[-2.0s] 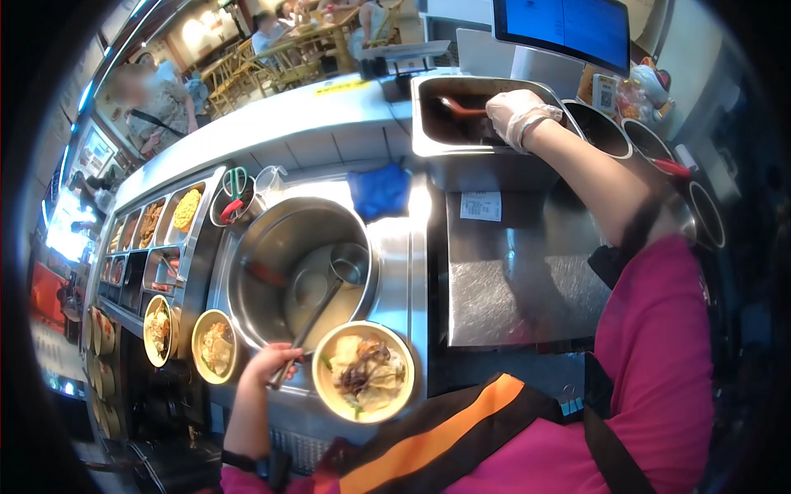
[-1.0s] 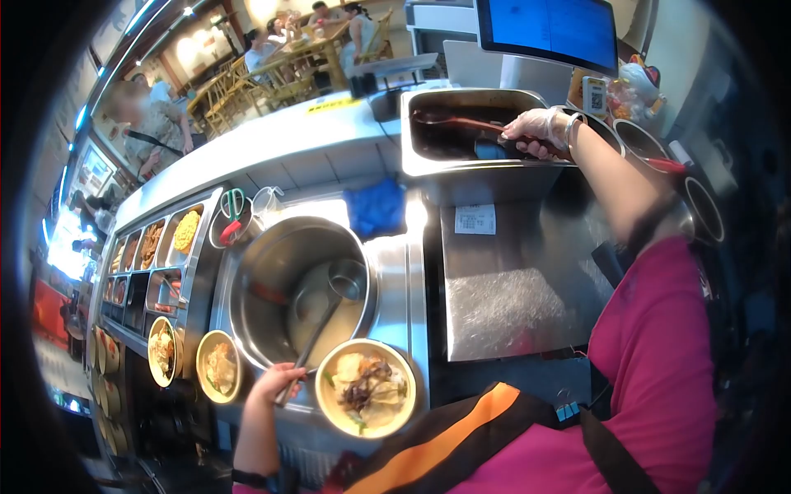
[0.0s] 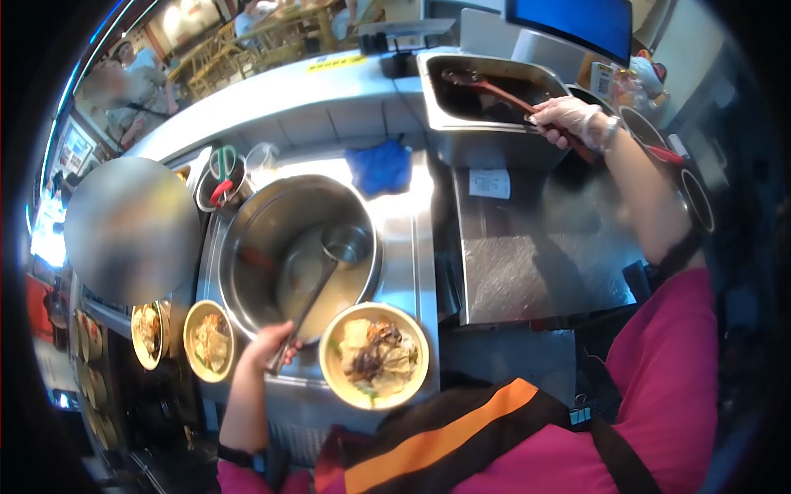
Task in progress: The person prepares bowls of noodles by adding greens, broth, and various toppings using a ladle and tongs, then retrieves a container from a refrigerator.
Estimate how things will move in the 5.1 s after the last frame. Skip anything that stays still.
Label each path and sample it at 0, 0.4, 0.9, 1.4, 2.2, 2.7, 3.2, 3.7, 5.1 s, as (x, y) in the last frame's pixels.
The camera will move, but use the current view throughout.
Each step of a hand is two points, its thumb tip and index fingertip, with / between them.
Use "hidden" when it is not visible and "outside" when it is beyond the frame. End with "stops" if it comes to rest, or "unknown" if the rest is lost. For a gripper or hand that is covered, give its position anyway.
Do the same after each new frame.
long-handled steel ladle: (321, 285) (302, 294) (300, 302) (296, 314) (305, 289) (332, 289) (322, 299) (331, 313) (326, 309)
reddish-brown wooden spoon: (507, 98) (499, 126) (494, 131) (503, 128) (513, 115) (520, 110) (514, 106) hidden (512, 95)
left hand: (293, 325)/(297, 336) (298, 323)/(300, 329) (301, 332)/(293, 336) (282, 348)/(281, 356) (304, 323)/(295, 320) (317, 325)/(309, 322) (295, 342)/(289, 334) (291, 379)/(294, 368) (296, 359)/(294, 355)
right hand: (533, 118)/(539, 121) (519, 144)/(518, 145) (514, 153)/(518, 146) (522, 150)/(523, 143) (527, 152)/(529, 149) (535, 138)/(531, 133) (536, 133)/(528, 118) unknown

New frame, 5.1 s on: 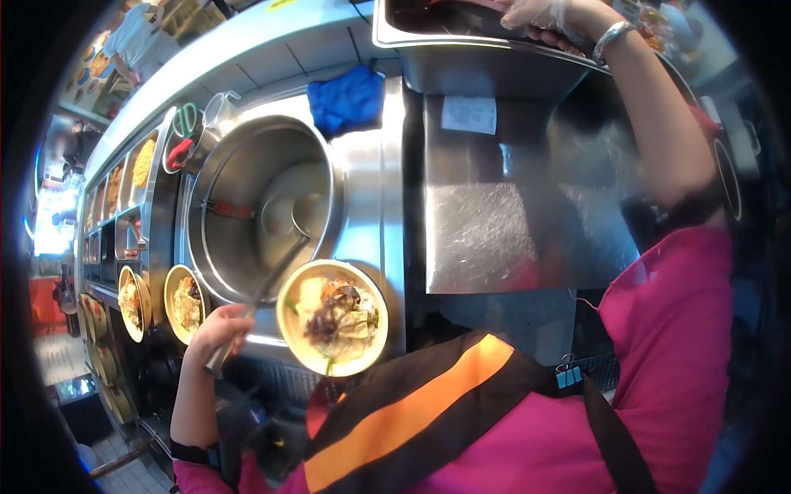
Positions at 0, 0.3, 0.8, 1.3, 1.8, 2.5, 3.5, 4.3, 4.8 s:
long-handled steel ladle: (282, 268) (286, 262) (287, 251) (292, 247) (294, 247) (280, 260) (241, 305) (259, 284) (257, 268)
reddish-brown wooden spoon: (484, 4) (477, 6) outside (468, 6) (478, 2) (491, 18) hidden (470, 22) (465, 14)
left hand: (252, 324)/(251, 318) (255, 316)/(254, 313) (263, 298)/(263, 297) (275, 289)/(267, 275) (279, 284)/(276, 288) (257, 296)/(255, 297) (237, 354)/(239, 333) (256, 318)/(255, 317) (251, 321)/(250, 297)
right hand: (512, 23)/(509, 25) (509, 9)/(505, 11) outside outside (522, 16)/(514, 5) (527, 49)/(522, 42) (529, 34)/(525, 18) (507, 30)/(506, 17) (504, 36)/(501, 28)

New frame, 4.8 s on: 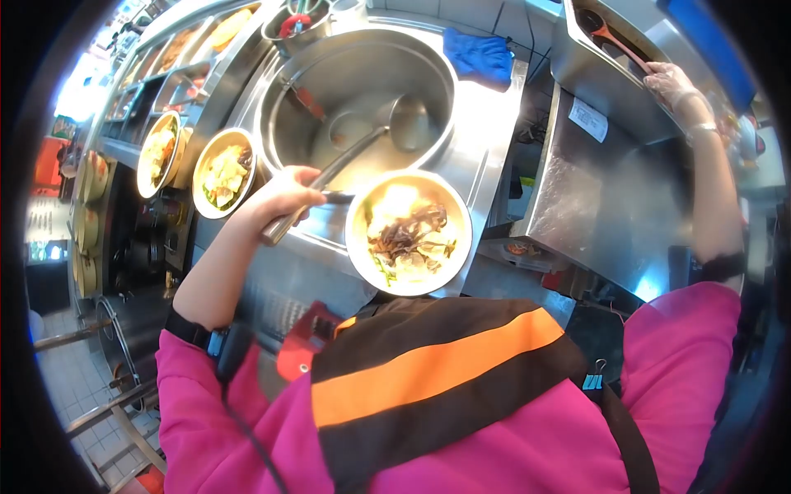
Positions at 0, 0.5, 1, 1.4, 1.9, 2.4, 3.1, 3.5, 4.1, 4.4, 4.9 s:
long-handled steel ladle: (356, 151) (360, 137) (343, 154) (326, 182) (339, 154) (348, 132) (354, 136) (350, 140) (356, 144) (353, 150) (349, 151)
reddish-brown wooden spoon: (625, 51) (628, 51) (622, 50) (629, 54) (638, 59) (641, 63) (620, 35) (617, 44) (644, 63) stops
left hand: (324, 202)/(326, 180) (305, 217)/(313, 192) (306, 262)/(301, 254) (304, 283)/(300, 272) (300, 294)/(295, 283) (295, 303)/(296, 286) (298, 306)/(299, 290) stops
right hand: (646, 80)/(642, 73) (651, 77)/(644, 70) (654, 80)/(646, 65) (639, 71)/(636, 59) (660, 92)/(656, 85) (657, 98)/(654, 92) (641, 51)/(644, 51) (668, 76)/(668, 70) (661, 90)/(658, 81) (657, 87)/(654, 83) (657, 94)/(651, 86)

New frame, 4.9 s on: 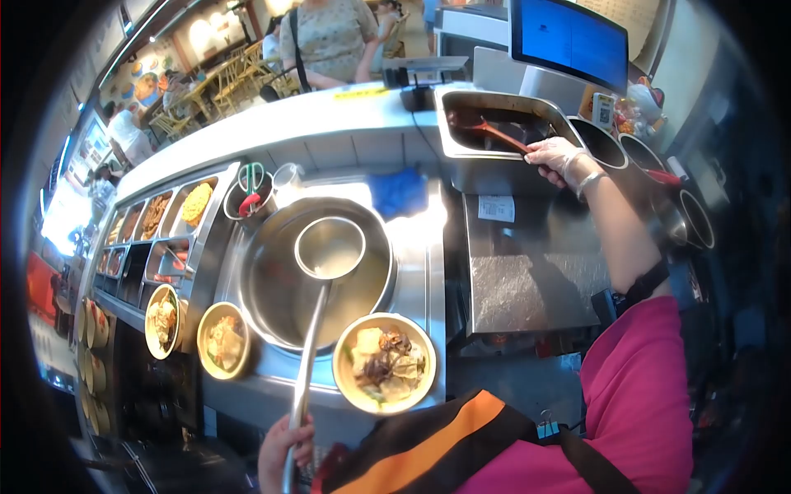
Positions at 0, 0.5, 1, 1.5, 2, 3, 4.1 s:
long-handled steel ladle: (316, 316) (318, 315) (310, 315) (322, 304) (351, 287) (282, 374) (310, 347)
reddish-brown wooden spoon: (507, 138) (506, 137) (511, 136) (514, 139) (514, 118) (359, 269) (369, 269)
left hand: (308, 432)/(309, 422) (301, 438)/(307, 424) (288, 446)/(293, 430) (287, 438)/(293, 421) (310, 414)/(319, 399) (290, 473)/(289, 458) (301, 479)/(298, 462)
right hand: (530, 159)/(526, 153) (536, 150)/(541, 160) (535, 158)/(534, 154) (539, 161)/(534, 157) (547, 141)/(542, 133) (392, 264)/(388, 257) (402, 273)/(402, 274)

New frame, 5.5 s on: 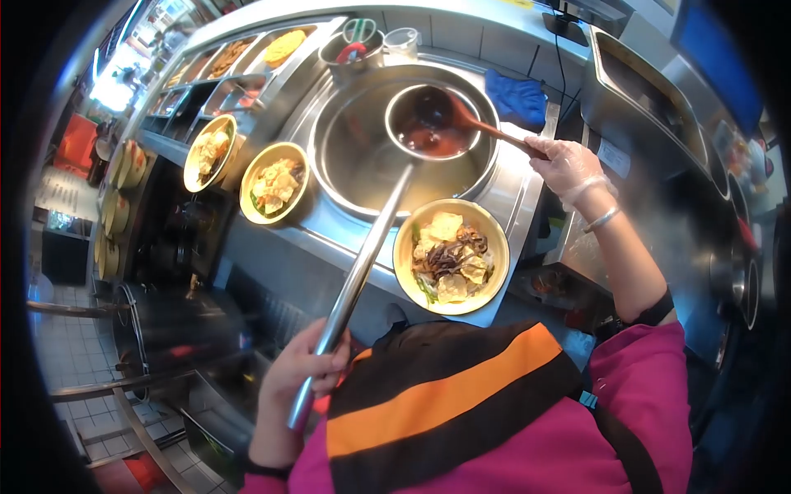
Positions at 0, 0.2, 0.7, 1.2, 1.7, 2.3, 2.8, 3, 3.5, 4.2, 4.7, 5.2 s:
long-handled steel ladle: (386, 219) (373, 220) (373, 194) (426, 160) (390, 208) (334, 225) (322, 249) (319, 250) (331, 254) (350, 245) (318, 220) (382, 170)
reddish-brown wooden spoon: (499, 133) (492, 134) (493, 120) (653, 50) (654, 97) hidden hidden hidden hidden hidden hidden hidden
left hand: (342, 365)/(347, 339) (332, 365)/(338, 340) (327, 342)/(335, 321) (344, 337)/(354, 313) (348, 361)/(350, 330) (239, 369)/(247, 340) (216, 368)/(224, 344) (217, 367)/(222, 344) (224, 366)/(228, 350) (229, 349)/(229, 332) (215, 340)/(238, 291) (341, 213)/(349, 192)
right hand: (538, 165)/(533, 144) (534, 168)/(530, 148) (537, 152)/(530, 148) (688, 97)/(675, 92) (674, 116)/(670, 106) (352, 295)/(346, 290) (282, 281)/(280, 282) (280, 284)/(278, 284) (288, 289)/(285, 291) (286, 293)/(281, 287) (290, 288)/(285, 288) (334, 316)/(329, 302)

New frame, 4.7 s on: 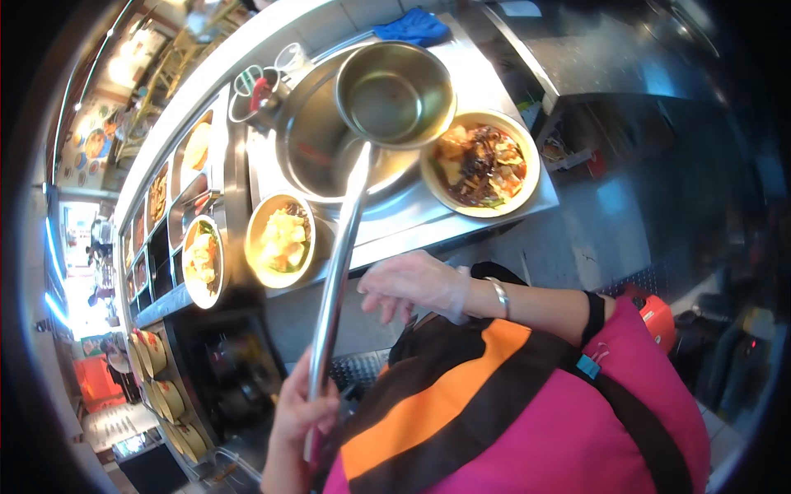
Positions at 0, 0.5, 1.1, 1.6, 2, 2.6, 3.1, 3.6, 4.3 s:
long-handled steel ladle: (351, 205) (366, 144) (343, 165) (316, 223) (338, 212) (355, 200) (364, 195) (359, 200) (272, 259)
left hand: (339, 404)/(324, 340) (362, 202)/(353, 186) (325, 230)/(335, 215) (290, 350)/(309, 301) (289, 375)/(296, 321) (291, 377)/(292, 319) (292, 376)/(292, 321) (289, 370)/(287, 316) (281, 340)/(296, 299)
right hand: (376, 282)/(368, 293) (444, 254)/(425, 254) (405, 216)/(395, 229) (328, 225)/(323, 236) (318, 248)/(315, 261) (322, 250)/(318, 260) (326, 248)/(320, 257) (327, 247)/(320, 255) (339, 277)/(339, 280)

